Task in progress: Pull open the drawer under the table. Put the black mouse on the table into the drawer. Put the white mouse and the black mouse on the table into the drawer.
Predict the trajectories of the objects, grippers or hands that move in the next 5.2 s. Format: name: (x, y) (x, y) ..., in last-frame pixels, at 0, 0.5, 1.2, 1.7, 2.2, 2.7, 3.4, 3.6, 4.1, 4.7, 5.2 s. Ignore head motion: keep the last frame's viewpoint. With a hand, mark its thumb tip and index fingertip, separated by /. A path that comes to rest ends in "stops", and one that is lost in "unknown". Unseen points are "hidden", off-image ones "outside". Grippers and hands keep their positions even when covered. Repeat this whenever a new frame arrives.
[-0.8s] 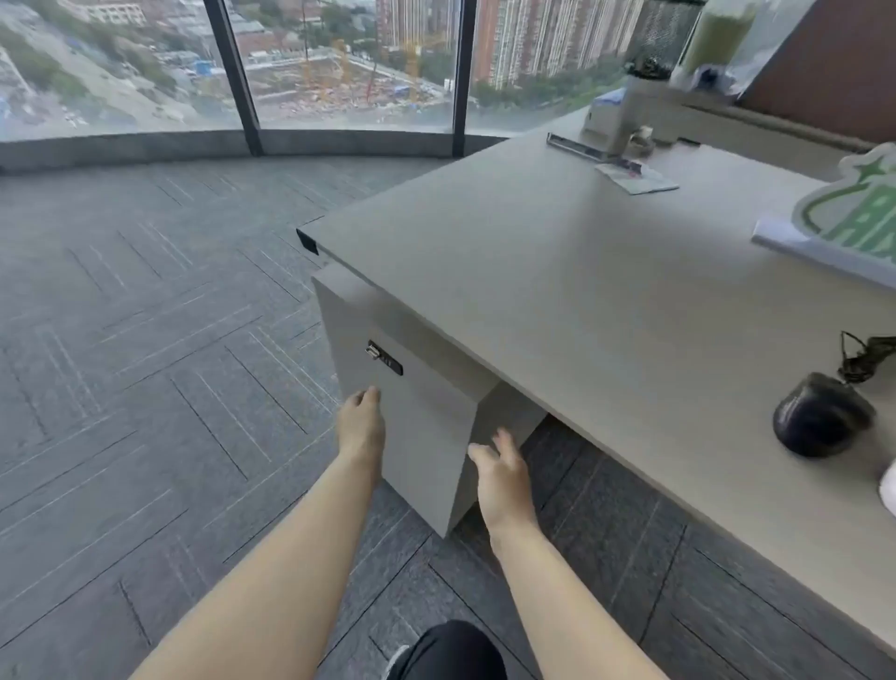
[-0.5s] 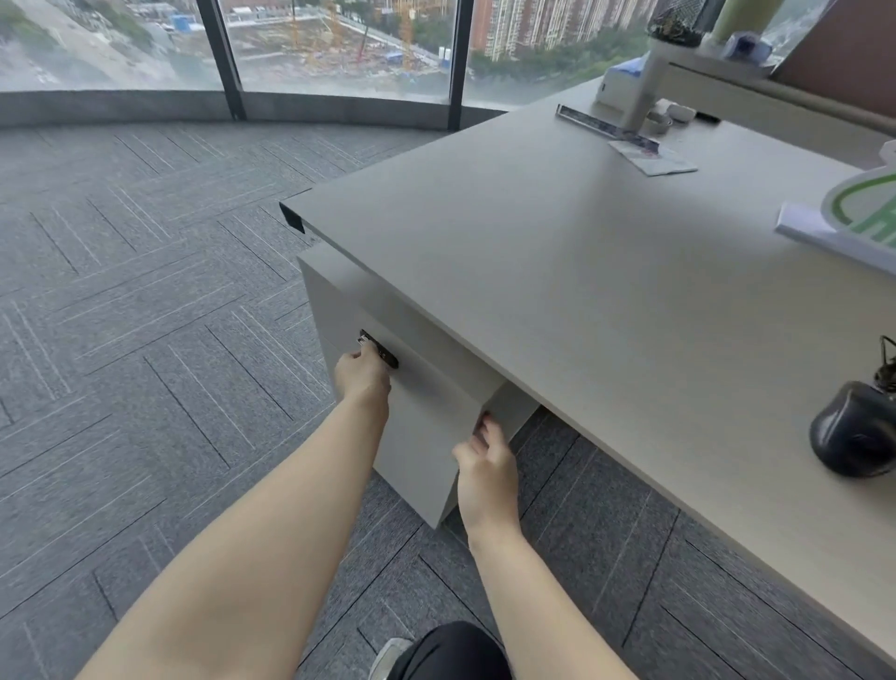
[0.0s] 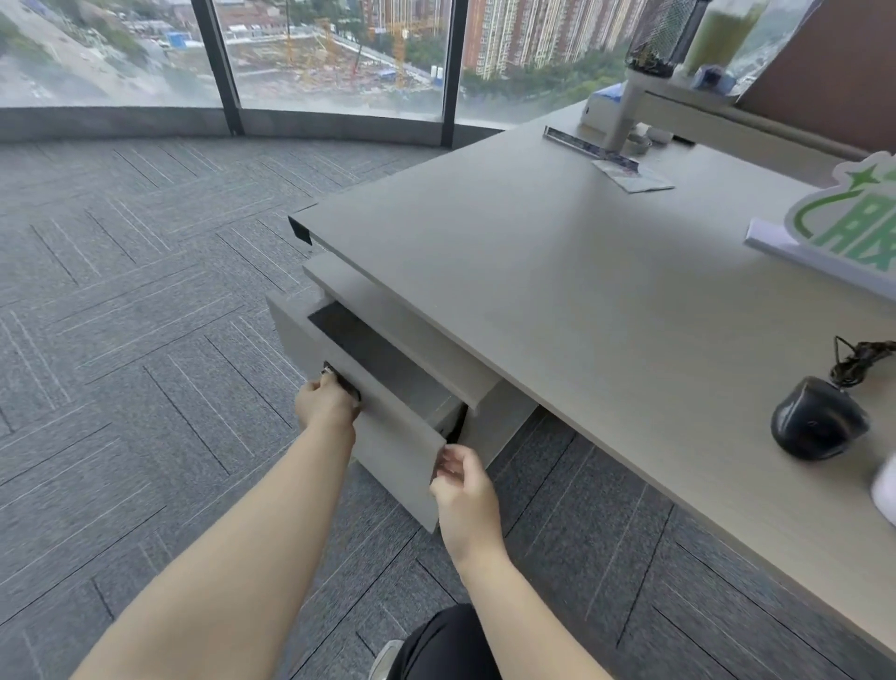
beige cabinet drawer: (367, 381) (290, 459) (303, 437) stops
black wired mouse: (819, 419) (819, 419) (819, 419) (844, 420) (829, 366) (385, 251) (285, 438) (286, 435) (279, 452) stops
small white mouse: (886, 489) (886, 489) (886, 489) (886, 470) (889, 502) (503, 400) (408, 429) (391, 435) (358, 445) stops
left hand: (328, 374)/(338, 381) (148, 502)/(165, 493) (304, 411)/(302, 375) (871, 456)/(863, 394) (870, 401)/(860, 339) (408, 281)/(375, 195) (293, 454)/(272, 425) (292, 434)/(269, 424) (646, 349)/(648, 331) outside outside
right hand: (438, 483)/(433, 450) (280, 667)/(253, 656) (560, 526)/(535, 507) outside outside (480, 422)/(493, 344) (333, 451)/(350, 419) (341, 421)/(352, 399) (768, 383)/(734, 369) outside outside

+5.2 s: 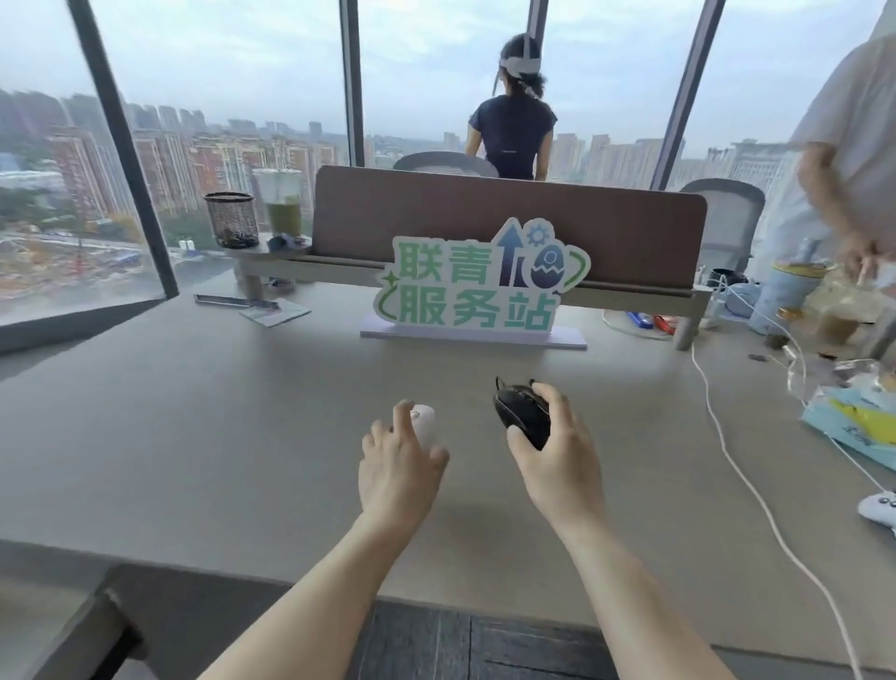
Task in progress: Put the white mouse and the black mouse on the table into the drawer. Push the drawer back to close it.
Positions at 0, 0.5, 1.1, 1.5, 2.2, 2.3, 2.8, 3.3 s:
beige cabinet drawer: (63, 645) (63, 645) (63, 645) (63, 645) outside outside outside (56, 602)
slim white mouse: (419, 428) outside hidden hidden outside outside outside hidden
large black wired mouse: (524, 414) outside outside outside outside outside outside hidden
left hand: (432, 448)/(409, 409) outside outside outside outside outside outside outside
right hand: (514, 431)/(531, 388) outside outside outside outside outside outside (60, 648)/(131, 594)

